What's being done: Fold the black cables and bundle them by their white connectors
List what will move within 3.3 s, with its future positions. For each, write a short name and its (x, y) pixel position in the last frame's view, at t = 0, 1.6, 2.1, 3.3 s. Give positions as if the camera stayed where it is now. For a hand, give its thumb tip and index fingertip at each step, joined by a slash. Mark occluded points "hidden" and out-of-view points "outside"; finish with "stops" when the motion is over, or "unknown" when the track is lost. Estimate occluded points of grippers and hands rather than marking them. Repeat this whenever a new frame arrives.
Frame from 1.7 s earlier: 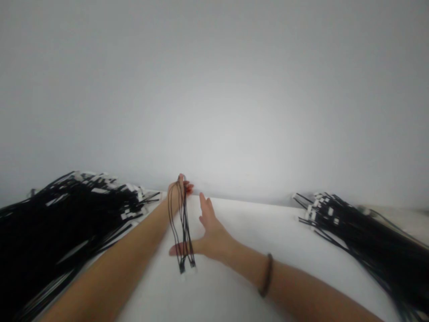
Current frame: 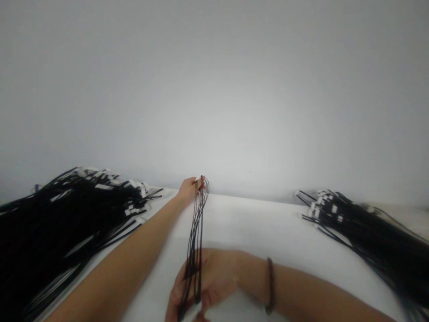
black cable with white connectors: (197, 237) (193, 244) stops
right hand: (161, 292)/outside outside (156, 321)/outside (159, 317)/outside

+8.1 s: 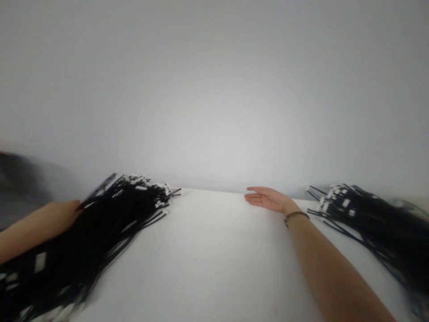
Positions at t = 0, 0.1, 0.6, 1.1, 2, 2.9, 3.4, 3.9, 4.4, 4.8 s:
black cable with white connectors: hidden hidden hidden hidden (339, 171) (226, 179) (223, 184) (224, 182) (233, 179) (232, 174)

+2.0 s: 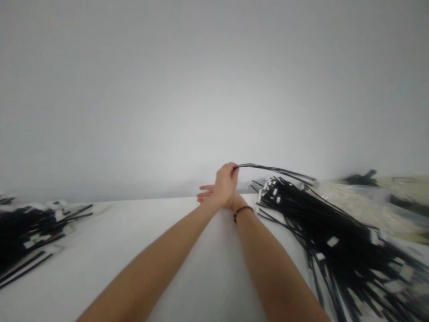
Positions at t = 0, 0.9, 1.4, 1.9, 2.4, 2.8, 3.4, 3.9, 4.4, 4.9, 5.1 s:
black cable with white connectors: (271, 169) (170, 185) (165, 192) (166, 188) (179, 184) (178, 178) (183, 174) (186, 175) (193, 211) (195, 220) (195, 216)
left hand: (238, 170)/(240, 168) (163, 182)/(144, 181) (137, 187)/(137, 185) (123, 187)/(125, 185) (136, 182)/(140, 182) (134, 181)/(141, 180) (148, 179)/(151, 175) (154, 178)/(158, 176) (177, 187)/(179, 191) (188, 197)/(191, 200) (186, 194)/(188, 198)
right hand: (207, 188)/(201, 189) (195, 220)/(196, 216) (197, 215)/(196, 213) (205, 192)/(205, 194) (216, 182)/(217, 182) (218, 179)/(217, 178) (219, 177)/(219, 175) (223, 175)/(220, 174) (208, 185)/(205, 187) (203, 187)/(199, 189) (212, 181)/(202, 187)

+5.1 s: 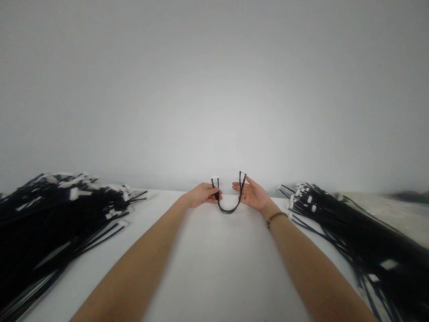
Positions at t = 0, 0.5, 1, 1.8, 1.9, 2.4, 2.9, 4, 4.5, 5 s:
black cable with white connectors: (229, 211) (225, 209) (222, 219) stops
right hand: (244, 180)/(235, 184) (237, 186)/(233, 188) (226, 198)/(223, 195) stops

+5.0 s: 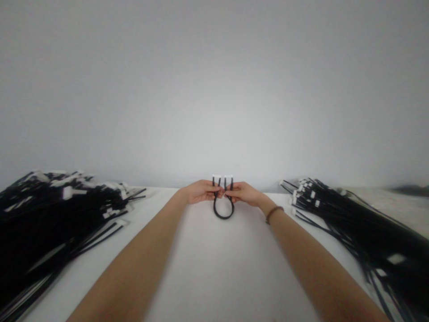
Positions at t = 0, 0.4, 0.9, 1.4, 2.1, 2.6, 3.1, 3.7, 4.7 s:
black cable with white connectors: (223, 216) (223, 217) (223, 217) (232, 209) (223, 208) (222, 207) (221, 211) stops
left hand: (220, 189)/(223, 191) (220, 189)/(223, 191) (221, 188)/(223, 191) (225, 184)/(226, 187) (234, 181)/(227, 182) (225, 181)/(221, 178) (225, 186)/(226, 189) (221, 191)/(221, 185) (221, 194)/(220, 190)
right hand: (227, 194)/(223, 194) (227, 194)/(223, 193) (227, 194)/(223, 193) (227, 191)/(233, 179) (232, 185)/(228, 187) (230, 188)/(233, 191) (230, 193)/(228, 190) stops

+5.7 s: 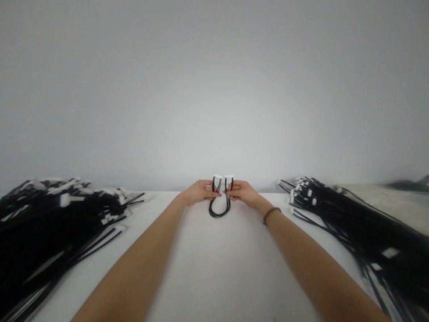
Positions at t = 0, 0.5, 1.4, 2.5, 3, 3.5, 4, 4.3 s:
black cable with white connectors: (219, 214) (223, 222) (223, 220) (225, 221) (239, 221) (252, 233) (251, 236) (233, 246)
left hand: (221, 196)/(220, 190) (215, 191)/(219, 192) (217, 196)/(220, 194) (214, 194)/(220, 191) (216, 199)/(231, 197) (221, 191)/(223, 196) stops

